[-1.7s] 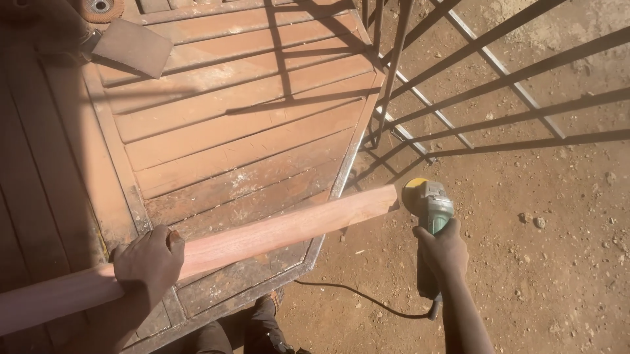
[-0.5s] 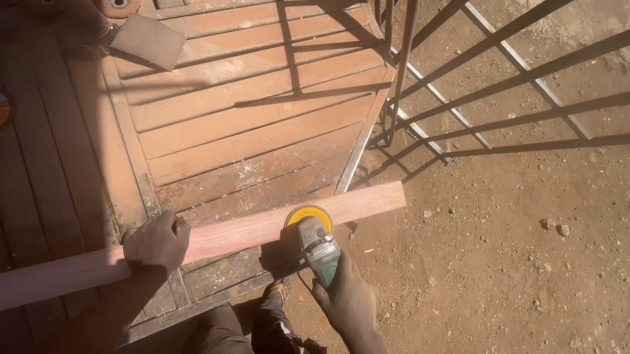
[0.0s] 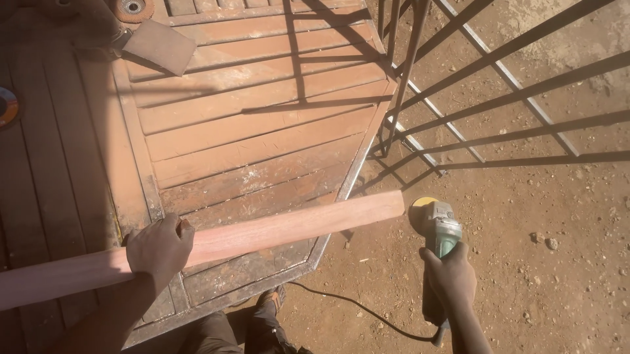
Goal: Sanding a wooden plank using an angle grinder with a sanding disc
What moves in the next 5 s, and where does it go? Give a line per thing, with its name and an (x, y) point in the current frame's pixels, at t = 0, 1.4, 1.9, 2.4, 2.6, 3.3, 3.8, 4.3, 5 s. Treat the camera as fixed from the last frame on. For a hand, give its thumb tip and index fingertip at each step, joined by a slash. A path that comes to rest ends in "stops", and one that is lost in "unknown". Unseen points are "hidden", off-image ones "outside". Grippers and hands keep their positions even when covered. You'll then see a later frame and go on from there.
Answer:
long pinkish wooden plank: (113, 265) (51, 284) (32, 289) (63, 279) (65, 276) (69, 274) (71, 273) (68, 274) outside
green angle grinder with yellow sanding disc: (442, 234) (363, 234) (54, 318) (378, 249) (326, 258) (351, 276) (181, 300) (322, 269) outside
left hand: (182, 226)/(178, 239) (119, 247)/(105, 237) outside outside outside outside outside outside outside
right hand: (422, 253)/(447, 256) (336, 257)/(366, 252) (73, 351)/(88, 327) (350, 270)/(383, 267) (301, 287)/(330, 282) (325, 305)/(356, 300) (179, 345)/(203, 314) (291, 298)/(328, 294) outside

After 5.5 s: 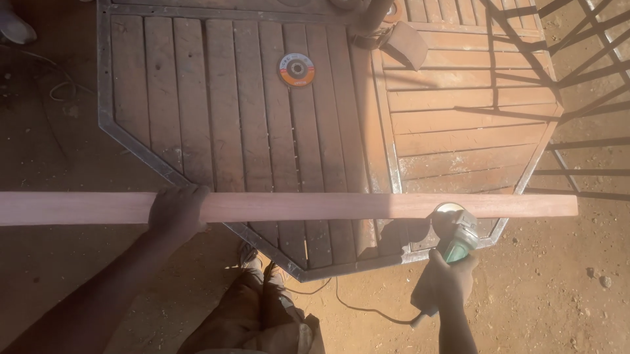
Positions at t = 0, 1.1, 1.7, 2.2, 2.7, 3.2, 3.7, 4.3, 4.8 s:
long pinkish wooden plank: (276, 206) (264, 207) (245, 210) (221, 212) (187, 220) (197, 218) (194, 220) (221, 206) (212, 220)
green angle grinder with yellow sanding disc: (457, 239) (343, 217) outside (147, 253) outside outside (196, 299) (125, 277) (107, 278)
left hand: (205, 230)/(202, 195) (161, 230)/(154, 191) outside outside outside outside outside outside outside
right hand: (431, 253)/(452, 261) (323, 242)/(350, 238) outside/(27, 246) (111, 277)/(154, 279) outside outside (156, 312)/(179, 320) (83, 306)/(121, 303) (62, 312)/(104, 307)

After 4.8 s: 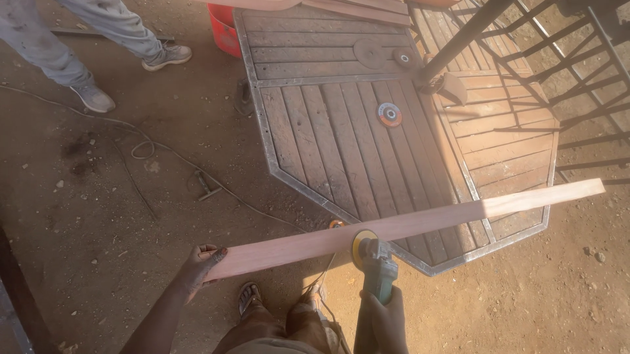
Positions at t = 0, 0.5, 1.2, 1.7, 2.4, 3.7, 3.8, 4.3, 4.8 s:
long pinkish wooden plank: (408, 224) (411, 225) (412, 226) (411, 226) (413, 223) (421, 220) (422, 217) (408, 219) (416, 218)
green angle grinder with yellow sanding disc: (378, 268) (371, 275) (373, 280) (369, 281) (370, 272) (311, 271) (302, 277) (408, 258) (276, 270)
left hand: (223, 250)/(216, 250) (223, 251)/(215, 250) (223, 250)/(216, 250) (222, 250)/(215, 250) (224, 240)/(216, 245) (192, 235)/(216, 243) (193, 234)/(215, 243) (195, 232)/(211, 243) (196, 240)/(213, 246)
right hand: (364, 294)/(374, 291) (359, 302)/(368, 297) (360, 309)/(370, 304) (356, 309)/(368, 304) (354, 303)/(367, 297) (310, 304)/(327, 289) (309, 310)/(322, 292) (392, 279)/(409, 280) (286, 298)/(298, 273)

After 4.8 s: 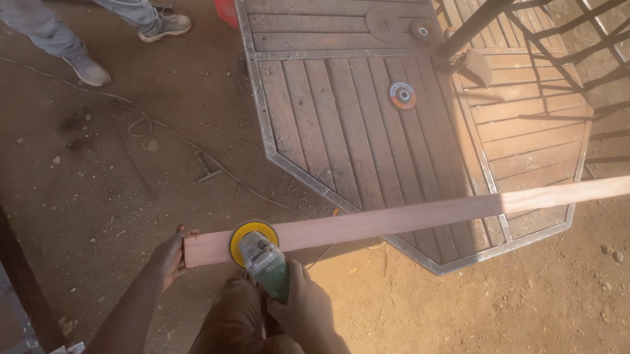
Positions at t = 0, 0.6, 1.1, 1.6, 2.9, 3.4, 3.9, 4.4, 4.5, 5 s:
long pinkish wooden plank: (428, 214) (396, 208) (359, 207) (372, 209) (444, 214) (418, 219) (428, 219) stops
green angle grinder with yellow sanding disc: (266, 265) (306, 260) (270, 284) (201, 282) (476, 253) (427, 241) (578, 225) (551, 225) (562, 223) (597, 215)
left hand: (185, 226)/(204, 232) (197, 222)/(216, 239) (180, 205)/(208, 238) (173, 206)/(207, 238) (263, 262)/(248, 226) (314, 253)/(310, 223) (350, 244)/(344, 217) (422, 235)/(420, 202) stops
right hand: (275, 297)/(291, 269) (285, 286)/(308, 288) (242, 312)/(277, 305) (183, 321)/(218, 298) (468, 279)/(483, 270) (438, 272)/(443, 255) (570, 242)/(578, 246) (566, 248)/(561, 242) (577, 246)/(568, 236) (592, 236)/(599, 234)

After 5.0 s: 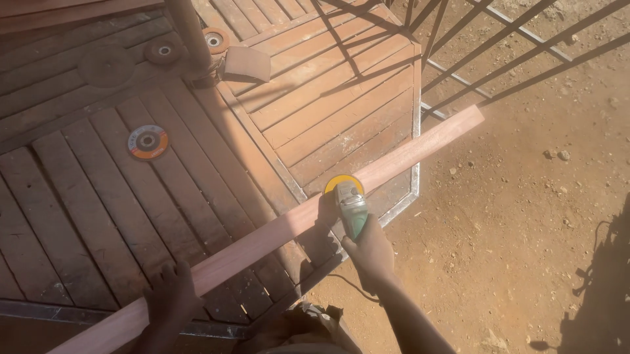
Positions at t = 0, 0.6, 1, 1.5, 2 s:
long pinkish wooden plank: (212, 270) (255, 249) (274, 237) (282, 233) (281, 233)
green angle grinder with yellow sanding disc: (351, 209) (397, 181) (489, 135) (426, 175) (531, 108)
left hand: (204, 301)/(183, 269) (281, 253)/(262, 232) (317, 232)/(301, 211) (305, 226)/(299, 210) (313, 233)/(298, 210)
right hand: (348, 241)/(362, 231) (405, 202)/(411, 190) (479, 158)/(494, 156) (443, 197)/(443, 180) (519, 123)/(536, 124)

